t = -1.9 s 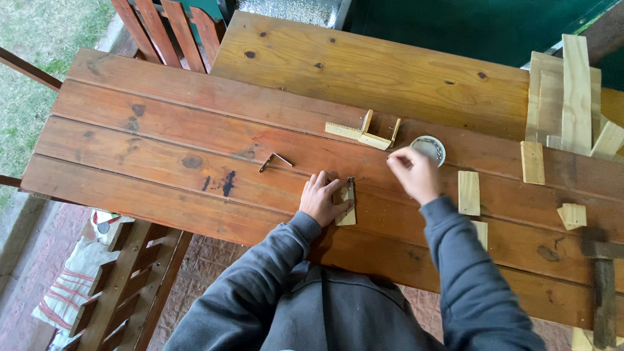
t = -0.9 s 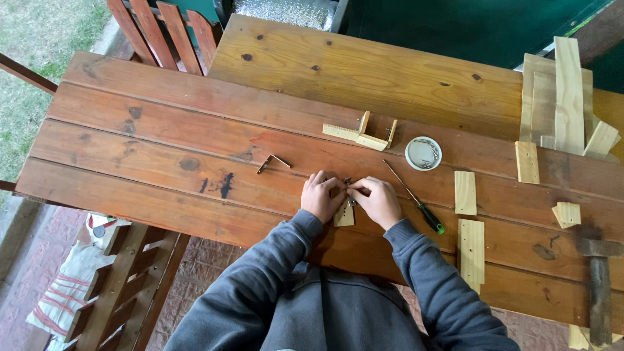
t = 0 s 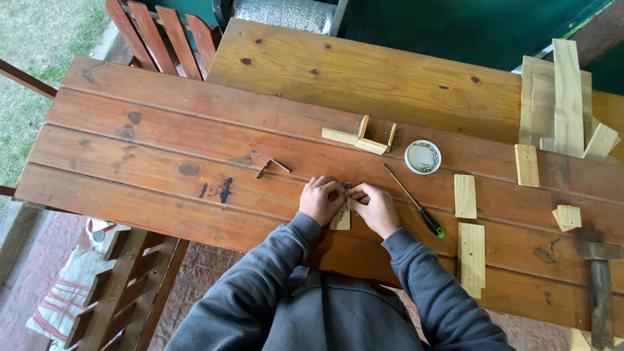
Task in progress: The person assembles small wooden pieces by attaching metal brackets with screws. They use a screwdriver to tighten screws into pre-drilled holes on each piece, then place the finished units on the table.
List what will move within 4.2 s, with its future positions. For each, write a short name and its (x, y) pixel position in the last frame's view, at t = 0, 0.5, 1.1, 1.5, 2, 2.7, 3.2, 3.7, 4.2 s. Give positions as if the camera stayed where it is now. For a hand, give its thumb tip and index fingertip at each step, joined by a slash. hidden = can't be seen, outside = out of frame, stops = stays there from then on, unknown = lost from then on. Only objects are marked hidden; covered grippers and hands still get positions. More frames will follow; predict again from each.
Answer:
screwdriver with green and black handle: (414, 202) (413, 199) (394, 184) (376, 179) (375, 178) (360, 177) (364, 179) (364, 178) (355, 181)
right hand: (347, 202)/(349, 193) (417, 223)/(425, 200) (400, 185)/(420, 156) (381, 180)/(395, 155) (378, 177)/(391, 154) (372, 174)/(363, 157) (366, 178)/(374, 161) (371, 180)/(377, 159) (356, 188)/(353, 169)

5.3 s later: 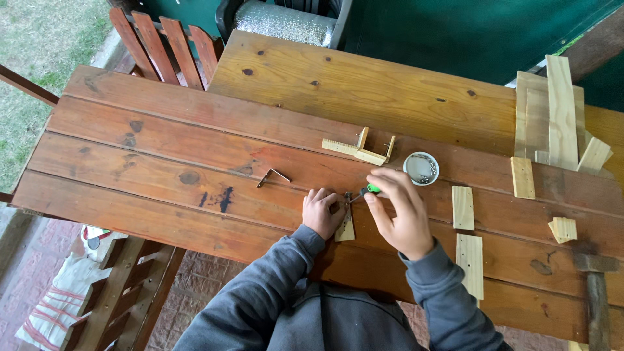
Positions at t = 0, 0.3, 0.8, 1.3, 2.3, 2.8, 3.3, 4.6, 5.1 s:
screwdriver with green and black handle: (365, 192) (366, 189) (368, 192) (372, 197) (365, 191) (368, 189) (370, 190) (364, 189) (379, 188)
right hand: (370, 193)/(366, 175) (374, 190)/(373, 172) (371, 194)/(379, 176) (361, 199)/(381, 192) (354, 191)/(368, 181) (385, 184)/(377, 159) (367, 187)/(384, 182) (374, 191)/(374, 179) (380, 187)/(406, 172)

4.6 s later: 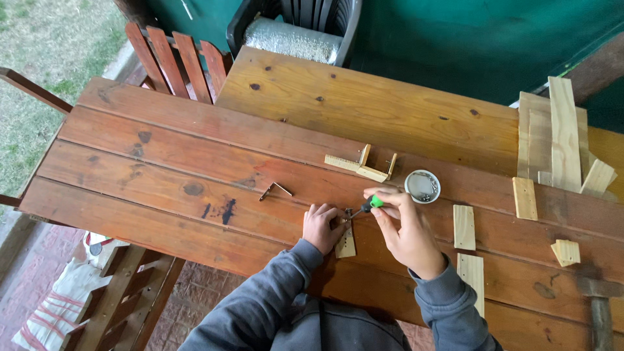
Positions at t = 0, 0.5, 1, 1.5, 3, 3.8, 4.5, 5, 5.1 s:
screwdriver with green and black handle: (366, 208) (381, 205) (377, 204) (374, 202) (417, 223) (408, 235) stops
left hand: (346, 227)/(344, 218) (348, 226)/(345, 217) (348, 226)/(345, 219) (348, 229)/(345, 217) (347, 227)/(342, 218) (349, 251)/(345, 227) (347, 258)/(346, 223) stops
right hand: (375, 209)/(376, 198) (381, 205)/(408, 191) (378, 206)/(395, 191) (385, 205)/(380, 186) (428, 245)/(440, 234) (434, 195)/(433, 193) (428, 190)/(428, 188) (355, 228)/(352, 225) (351, 228)/(348, 227)

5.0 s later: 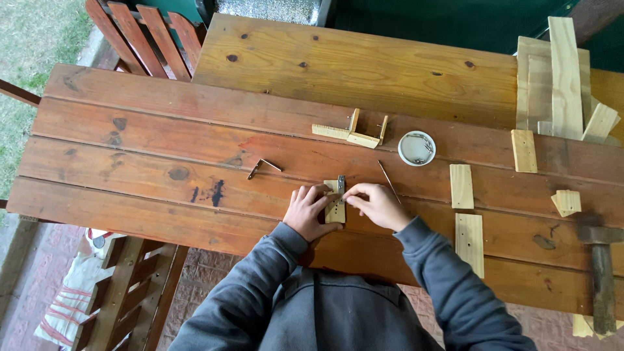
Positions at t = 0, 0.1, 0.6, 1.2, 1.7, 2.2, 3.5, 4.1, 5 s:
screwdriver with green and black handle: (393, 192) (393, 192) (393, 192) (393, 192) (393, 192) (427, 202) (352, 190) (346, 195) (349, 193)
left hand: (341, 228)/(339, 195) (342, 228)/(338, 196) (341, 214)/(338, 197) (339, 203)/(337, 199) stops
right hand: (348, 199)/(345, 197) (344, 199)/(341, 199) (341, 200)/(343, 196) (344, 201)/(344, 199) (386, 218)/(403, 201) (437, 197)/(462, 172) (348, 193)/(349, 185) (345, 198)/(348, 190) (353, 196)/(347, 180)

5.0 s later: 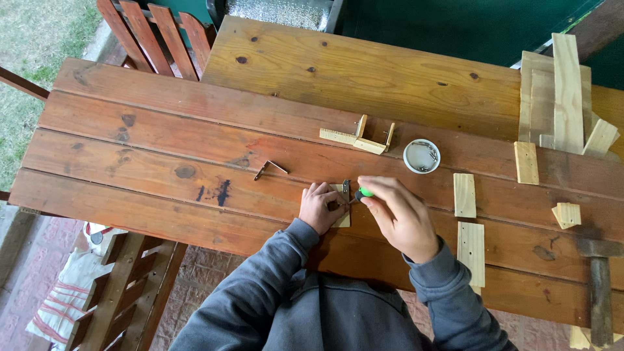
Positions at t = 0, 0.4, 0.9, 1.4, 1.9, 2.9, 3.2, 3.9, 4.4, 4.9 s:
screwdriver with green and black handle: (360, 195) (360, 199) (360, 197) (361, 196) (362, 199) (367, 198) (408, 189) (403, 221) stops
short drilled wooden piece: (341, 209) (341, 209) (341, 209) (340, 208) (340, 209) (341, 207) (337, 199) (330, 196) (331, 196) (324, 193)
metal L-bracket: (347, 190) (347, 190) (346, 189) (346, 191) (346, 191) (345, 190) (346, 194) (343, 202) stops
longer drilled wooden slat: (471, 253) (471, 253) (471, 253) (471, 253) (471, 253) (471, 253) (471, 253) (471, 253) (471, 253) (434, 215)
left hand: (346, 208)/(341, 204) (345, 208)/(341, 204) (347, 207)/(342, 204) (345, 208)/(342, 204) (345, 208)/(341, 204) (346, 209)/(344, 203) (349, 217)/(341, 206) (326, 216)/(320, 183) (328, 211)/(320, 184) (322, 208)/(309, 184)
right hand: (364, 198)/(359, 182) (364, 204)/(365, 189) (358, 201)/(365, 185) (369, 196)/(364, 183) (359, 200)/(369, 186) (361, 200)/(375, 196) (424, 196)/(446, 191) (424, 234)/(431, 238) (461, 243)/(485, 235) (432, 235)/(434, 208)

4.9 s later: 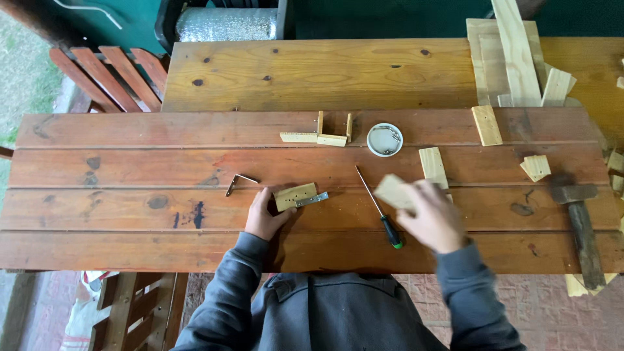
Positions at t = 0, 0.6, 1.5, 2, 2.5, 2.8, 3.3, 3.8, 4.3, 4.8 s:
short drilled wooden piece: (295, 196) (275, 193) (293, 181) (302, 176) (305, 176) stops
metal L-bracket: (312, 200) (291, 208) (292, 196) (298, 194) (299, 193) (299, 192) (299, 188) stops
longer drilled wooden slat: (402, 195) (307, 204) (311, 203) (314, 211) stops
left hand: (296, 211)/(280, 190) (279, 202)/(276, 179) (284, 205)/(290, 186) (292, 190)/(291, 186) (292, 194)/(291, 187) (293, 198)/(291, 194) (296, 204)/(304, 201) (299, 206)/(302, 201) (304, 203)/(301, 201) (304, 201)/(300, 191)
right hand: (404, 214)/(400, 188) (306, 218)/(307, 204) (306, 227)/(298, 212) (317, 249)/(303, 212) (313, 248)/(302, 212) (311, 248)/(302, 212) (307, 243)/(304, 210) (385, 142)/(384, 140) (391, 142)/(393, 142) (327, 178)/(325, 175)

